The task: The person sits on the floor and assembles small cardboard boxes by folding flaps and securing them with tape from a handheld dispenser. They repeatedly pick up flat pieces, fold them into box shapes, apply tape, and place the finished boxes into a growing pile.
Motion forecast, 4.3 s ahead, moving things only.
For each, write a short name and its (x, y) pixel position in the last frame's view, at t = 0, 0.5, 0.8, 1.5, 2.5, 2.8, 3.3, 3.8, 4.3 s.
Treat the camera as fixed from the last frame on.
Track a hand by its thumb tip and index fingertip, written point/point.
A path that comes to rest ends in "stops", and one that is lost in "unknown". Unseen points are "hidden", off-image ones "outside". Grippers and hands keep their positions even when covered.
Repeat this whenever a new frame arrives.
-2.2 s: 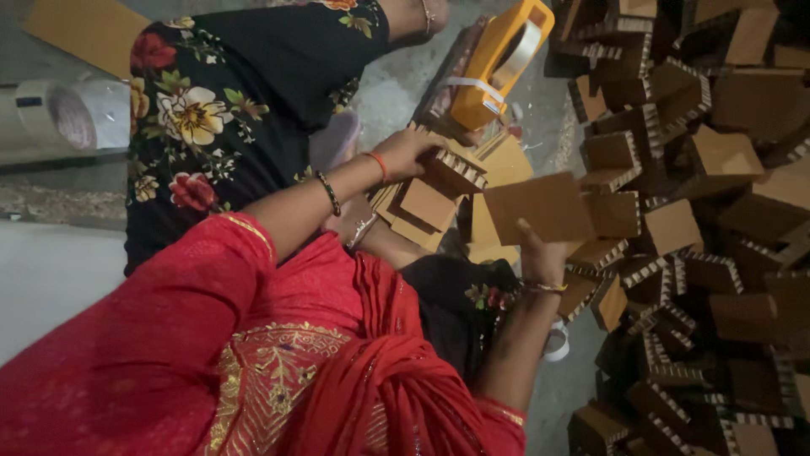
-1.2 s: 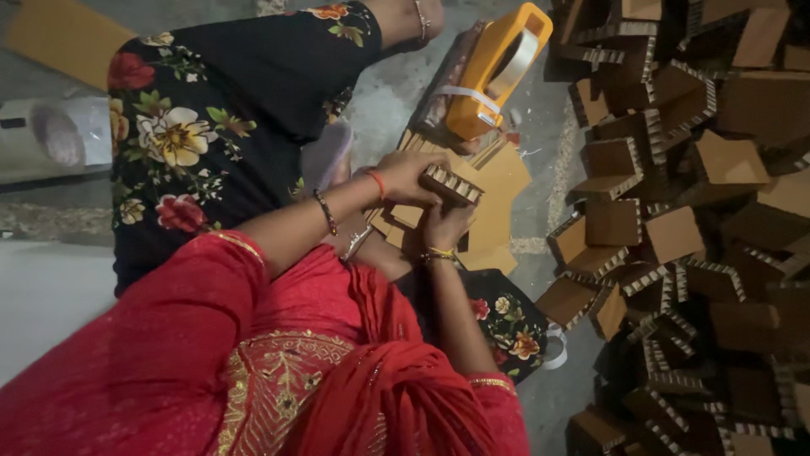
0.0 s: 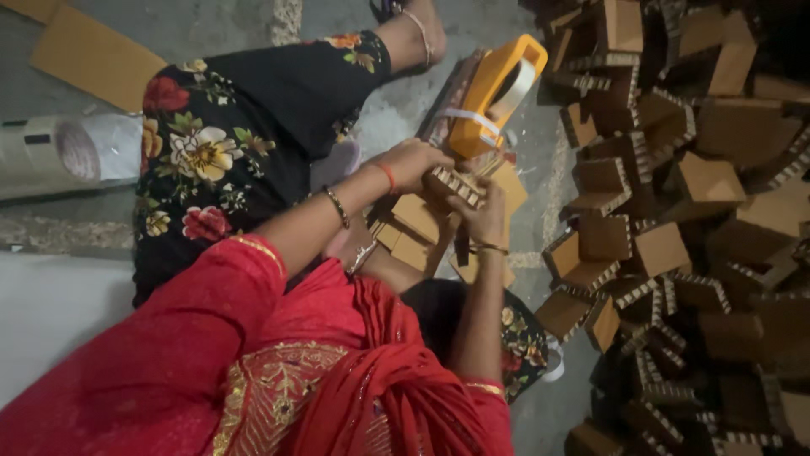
honeycomb cardboard corner piece: (445, 200) (444, 212) (451, 171) (438, 192) (445, 192) (448, 193) stops
left hand: (427, 185)/(450, 168) (442, 186)/(452, 187) (438, 164)/(432, 140) (426, 183)/(443, 167) (434, 169)/(451, 167) (442, 175)/(468, 174) (444, 186)/(482, 165) (433, 171)/(449, 162) (446, 169)/(458, 160)
right hand: (463, 197)/(473, 187) (462, 188)/(462, 184) (498, 192)/(488, 180) (465, 178)/(475, 156) (473, 159)/(466, 152) (469, 178)/(467, 181) (449, 202)/(467, 188) (498, 120)/(496, 122) (451, 193)/(457, 209)

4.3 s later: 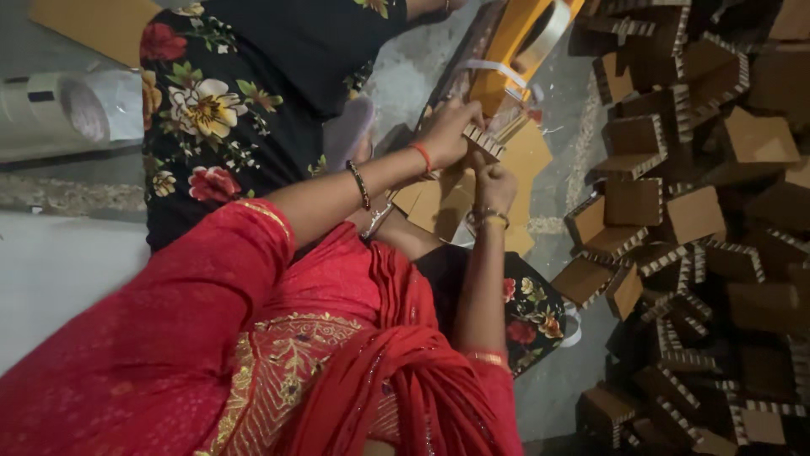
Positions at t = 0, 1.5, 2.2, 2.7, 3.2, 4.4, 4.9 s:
honeycomb cardboard corner piece: (473, 158) (588, 66) hidden hidden hidden hidden hidden
honeycomb cardboard corner piece: (633, 203) hidden (677, 186) (420, 207) (432, 187) (447, 177) (417, 175)
square cardboard sheet: (524, 152) (524, 152) (524, 152) (524, 152) (524, 152) (546, 182) (457, 184)
long creased cardboard sheet: hidden (454, 180) (454, 180) (449, 150) (444, 156) hidden hidden
left hand: (466, 132)/(480, 121) (454, 163)/(461, 126) (428, 168)/(453, 123) (441, 130)/(449, 112) (442, 182)/(456, 161) (446, 162)/(465, 143) (443, 160)/(455, 145)
right hand: (471, 158)/(475, 175) (645, 141)/(636, 114) (642, 193)/(690, 192) (431, 220)/(444, 175) (470, 182)/(484, 146) (516, 196)/(561, 178) (488, 184)/(499, 165)

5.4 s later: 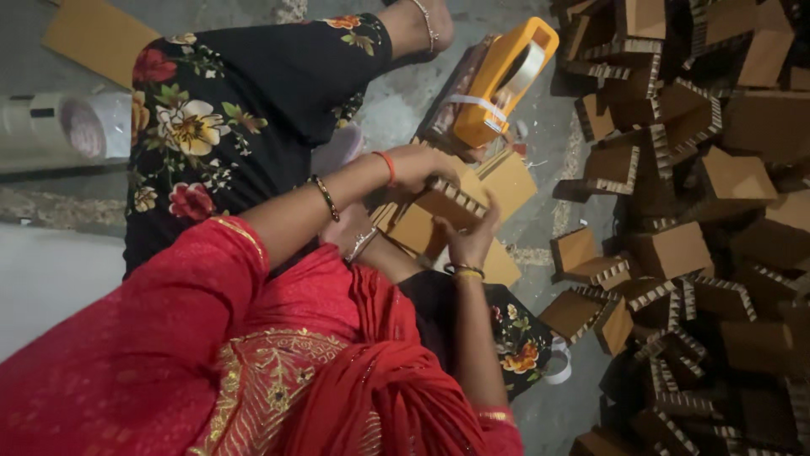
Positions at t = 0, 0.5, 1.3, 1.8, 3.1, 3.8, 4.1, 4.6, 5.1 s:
honeycomb cardboard corner piece: (440, 209) (451, 192) (447, 179) (450, 182) (444, 186) (452, 191) (454, 190) (451, 193) (450, 185)
square cardboard sheet: (449, 209) (456, 194) hidden hidden hidden hidden hidden hidden hidden
left hand: (421, 189)/(458, 186) (449, 195)/(453, 172) (441, 173)/(458, 152) (441, 179)/(463, 157) (446, 189)/(473, 140) (441, 176)/(463, 164) (451, 184)/(464, 168) (453, 174)/(466, 167) (460, 172)/(492, 164)
right hand: (442, 221)/(484, 194) (450, 196)/(471, 185) (464, 187)/(461, 203) (497, 131)/(490, 136) (465, 191)/(477, 172) (475, 186)/(466, 194) (456, 199)/(482, 200) (478, 171)/(471, 169) (455, 191)/(467, 175)

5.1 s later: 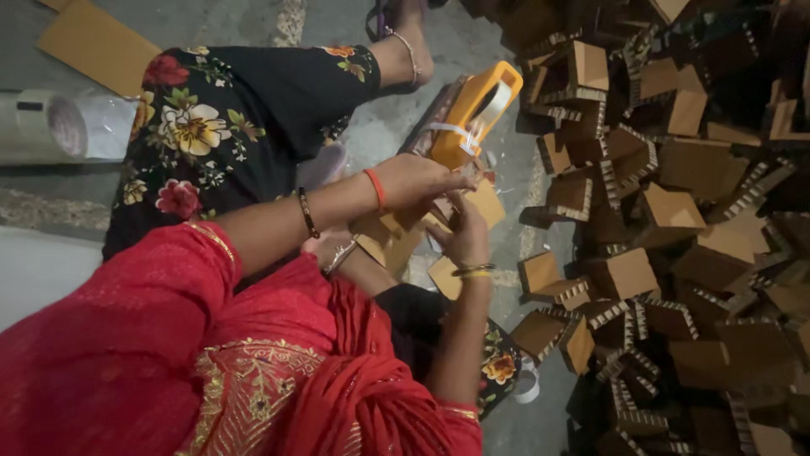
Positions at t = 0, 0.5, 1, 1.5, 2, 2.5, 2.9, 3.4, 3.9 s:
honeycomb cardboard corner piece: (428, 209) (435, 209) (434, 208) (434, 210) (452, 233) (502, 168) hidden hidden hidden
honeycomb cardboard corner piece: (551, 281) (551, 281) (551, 281) (551, 281) (551, 281) (551, 281) (561, 281) (560, 230) (399, 245)
left hand: (437, 196)/(467, 188) (424, 197)/(437, 187) (423, 193)/(436, 183) (426, 198)/(437, 189) (449, 228)/(462, 221) (420, 197)/(416, 185) (414, 221)/(427, 190) (406, 218)/(423, 172) (423, 190)/(420, 174)
right hand: (433, 215)/(444, 199) (483, 141)/(479, 141) (432, 213)/(434, 225) (460, 175)/(458, 180) (480, 231)/(479, 217) (525, 206)/(532, 199) (559, 289)/(601, 291) (567, 248)/(590, 238) (429, 246)/(435, 229)

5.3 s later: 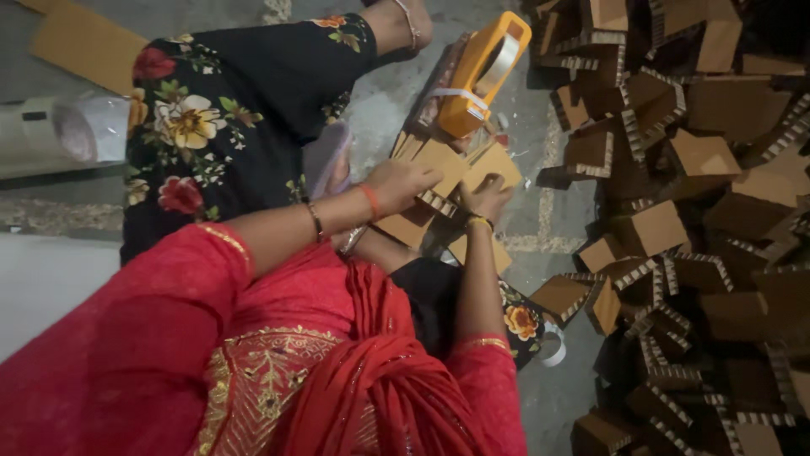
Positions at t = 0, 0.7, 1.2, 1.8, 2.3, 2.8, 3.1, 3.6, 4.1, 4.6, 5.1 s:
honeycomb cardboard corner piece: (418, 213) (422, 206) (400, 208) (431, 197) (435, 179) (439, 189) (437, 193) (445, 133) (427, 176) stops
square cardboard sheet: (494, 171) (509, 179) (414, 208) (420, 194) hidden hidden hidden hidden hidden hidden hidden
long creased cardboard sheet: (438, 168) (429, 171) (425, 160) (426, 151) hidden hidden hidden (439, 140) hidden hidden hidden
left hand: (421, 197)/(432, 185) (436, 201)/(445, 182) (449, 184)/(455, 182) (441, 178)/(449, 175) (434, 168)/(458, 155) (433, 161)/(445, 161) (433, 165)/(445, 165) (420, 140)/(416, 116) (392, 173)/(385, 129) (414, 167)/(434, 152) (425, 168)/(439, 153)
right hand: (459, 187)/(494, 181) (481, 191)/(518, 184) (397, 235)/(440, 217) (422, 213)/(431, 204) (498, 152)/(492, 161) (456, 176)/(467, 165) (464, 148)/(461, 152) (483, 166)/(466, 157) (458, 182)/(470, 162) (486, 109)/(484, 114) (443, 184)/(450, 201)

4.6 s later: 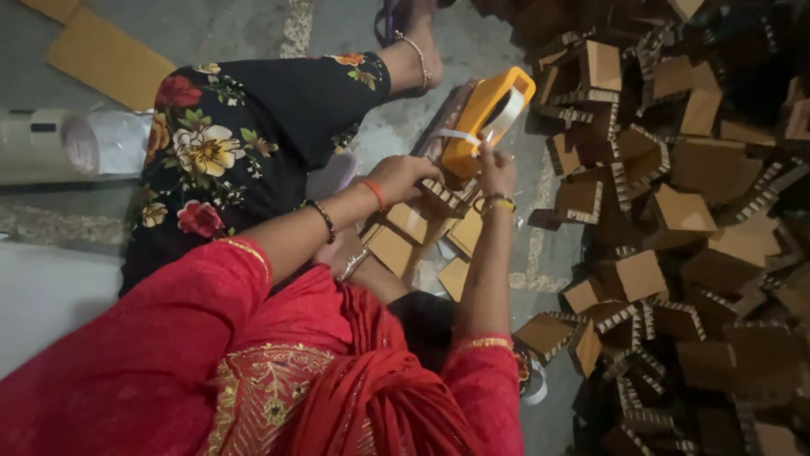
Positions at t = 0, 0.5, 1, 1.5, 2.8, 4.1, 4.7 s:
honeycomb cardboard corner piece: (430, 206) (431, 208) (435, 211) (449, 198) (450, 212) (597, 103) hidden
left hand: (420, 193)/(440, 181) (431, 195)/(445, 182) (432, 195)/(451, 189) (439, 198)/(466, 184) (434, 201)/(447, 182) (441, 188)/(431, 189) (410, 206)/(410, 162)
right hand: (492, 145)/(489, 149) (445, 211)/(450, 228) (466, 183)/(464, 184) (457, 214)/(475, 189) (445, 210)/(462, 195) (627, 175)/(601, 180) (580, 218)/(613, 218)

